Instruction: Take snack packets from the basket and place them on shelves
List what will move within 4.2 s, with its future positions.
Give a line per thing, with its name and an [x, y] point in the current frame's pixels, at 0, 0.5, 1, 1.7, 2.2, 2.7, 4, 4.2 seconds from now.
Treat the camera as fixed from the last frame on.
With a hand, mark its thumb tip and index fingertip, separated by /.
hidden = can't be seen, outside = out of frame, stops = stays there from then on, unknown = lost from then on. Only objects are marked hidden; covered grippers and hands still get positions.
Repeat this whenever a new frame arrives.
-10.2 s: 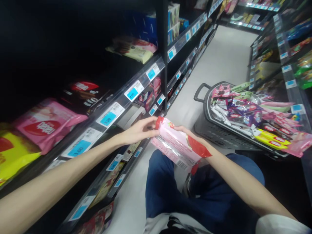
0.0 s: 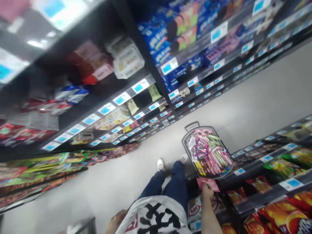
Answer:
pink Nabati wafer packet: [208, 185] [164, 190] [101, 197] [76, 217] [82, 211] [86, 209] [76, 224] [74, 224]

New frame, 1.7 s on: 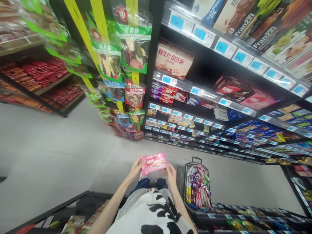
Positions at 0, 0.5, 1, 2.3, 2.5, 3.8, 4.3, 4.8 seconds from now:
pink Nabati wafer packet: [154, 163] [157, 163] [157, 163] [165, 168] [164, 167] [163, 168] [161, 167] [174, 168]
left hand: [146, 161]/[148, 157] [149, 158]/[151, 156] [153, 163]/[151, 156] [158, 177]/[161, 179] [156, 175]/[160, 176] [157, 172]/[164, 169] [159, 170]/[158, 166] [172, 171]/[168, 168]
right hand: [167, 165]/[165, 164] [168, 166]/[166, 167] [169, 166]/[167, 167] [171, 165]/[172, 160] [171, 167]/[172, 161] [170, 166]/[171, 163] [169, 168]/[168, 168] [183, 169]/[178, 170]

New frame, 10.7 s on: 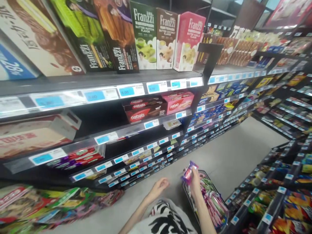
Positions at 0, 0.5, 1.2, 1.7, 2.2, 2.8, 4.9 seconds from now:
small purple cookie packet: [189, 173] [176, 200] [175, 187] [174, 182] [175, 183] [166, 181] [164, 198]
left hand: [170, 185]/[170, 183] [169, 187]/[167, 183] [167, 182]/[166, 182] [166, 176]/[165, 177] [166, 181]/[166, 176] [170, 189]/[171, 183] [168, 192]/[165, 199]
right hand: [192, 168]/[190, 167] [184, 183]/[182, 188] [186, 185]/[184, 194] [186, 183]/[182, 190] [185, 182]/[183, 191] [176, 187]/[175, 187] [171, 199]/[164, 208]

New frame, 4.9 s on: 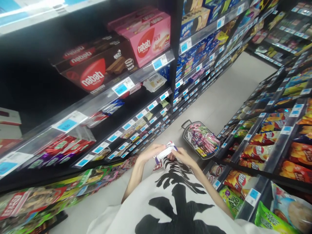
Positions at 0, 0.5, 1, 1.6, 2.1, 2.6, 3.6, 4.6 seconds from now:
small purple cookie packet: [165, 152] [164, 153] [166, 152] [181, 150] [186, 146] [170, 134] [164, 123] hidden
left hand: [167, 148]/[167, 153] [166, 147]/[167, 156] [166, 146]/[167, 153] [175, 143]/[179, 145] [184, 146]/[182, 147] [170, 135]/[170, 135] [163, 124]/[163, 124] [176, 135]/[177, 135]
right hand: [172, 151]/[168, 158] [171, 152]/[169, 158] [169, 156]/[170, 145] [185, 145]/[189, 149] [199, 145]/[197, 148] [188, 164]/[193, 164] [181, 167]/[189, 164] [196, 149]/[194, 153]

